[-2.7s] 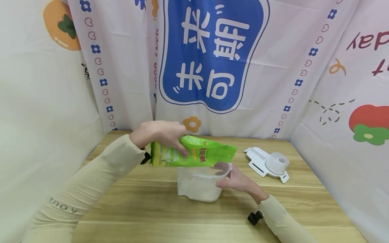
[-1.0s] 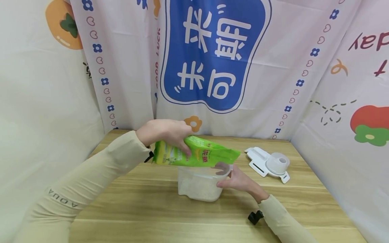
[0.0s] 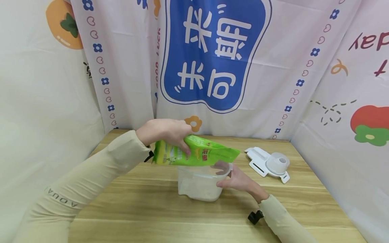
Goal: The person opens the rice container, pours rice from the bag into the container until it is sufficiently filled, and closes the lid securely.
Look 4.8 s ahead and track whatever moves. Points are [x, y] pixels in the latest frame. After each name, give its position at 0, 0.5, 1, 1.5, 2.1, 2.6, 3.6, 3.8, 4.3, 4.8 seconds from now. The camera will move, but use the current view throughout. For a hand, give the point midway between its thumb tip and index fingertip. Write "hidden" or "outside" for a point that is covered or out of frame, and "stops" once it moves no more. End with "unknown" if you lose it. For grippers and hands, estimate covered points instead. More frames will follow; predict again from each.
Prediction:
left hand: [184, 151] [185, 150] [186, 149] [187, 148] [187, 147] [188, 147] [187, 145] [187, 146] [189, 146] [191, 145]

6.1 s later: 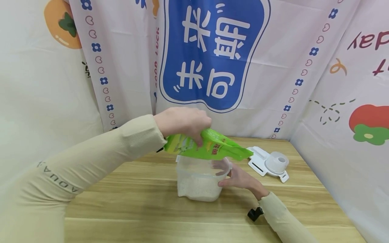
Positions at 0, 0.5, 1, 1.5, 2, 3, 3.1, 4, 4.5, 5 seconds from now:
green rice bag: [205, 145] [207, 147] [207, 147] [206, 146] [206, 146] [198, 147] [198, 149] [196, 147] [194, 148] [188, 147]
left hand: [196, 142] [199, 143] [199, 143] [199, 141] [198, 141] [187, 140] [187, 141] [185, 141] [187, 144] [182, 143]

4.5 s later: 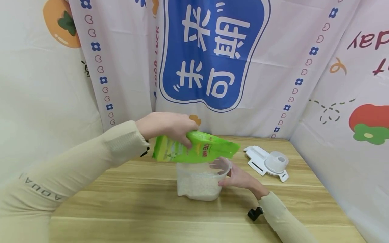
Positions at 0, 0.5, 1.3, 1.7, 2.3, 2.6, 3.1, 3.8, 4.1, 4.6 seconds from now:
green rice bag: [194, 148] [188, 147] [180, 150] [171, 149] [157, 151] [152, 155] [146, 160] [137, 164] [135, 165] [133, 165]
left hand: [187, 144] [182, 142] [176, 144] [165, 145] [150, 145] [145, 148] [140, 152] [128, 158] [125, 158] [123, 161]

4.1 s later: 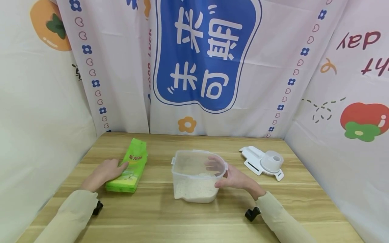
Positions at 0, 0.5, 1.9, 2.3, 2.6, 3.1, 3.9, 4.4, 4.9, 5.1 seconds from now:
left hand: [119, 162] [117, 165] [159, 165] [168, 162] [171, 163] [174, 164] [177, 165] stops
right hand: [205, 171] [205, 171] [217, 168] [222, 159] [226, 153] [236, 148] [253, 147] [257, 151] [258, 153] [258, 154]

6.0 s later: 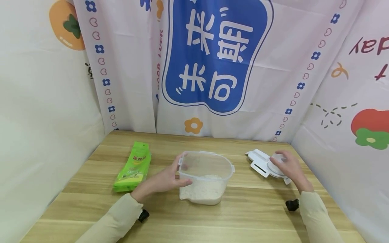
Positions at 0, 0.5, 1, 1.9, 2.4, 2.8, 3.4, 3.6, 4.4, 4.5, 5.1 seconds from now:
white container lid with measuring cup: [269, 165] [269, 162] [267, 160] [255, 152] [248, 151] [236, 152] [219, 159] [213, 161] [205, 166] stops
right hand: [268, 155] [272, 152] [271, 149] [264, 140] [259, 138] [248, 137] [232, 143] [227, 145] [217, 152] stops

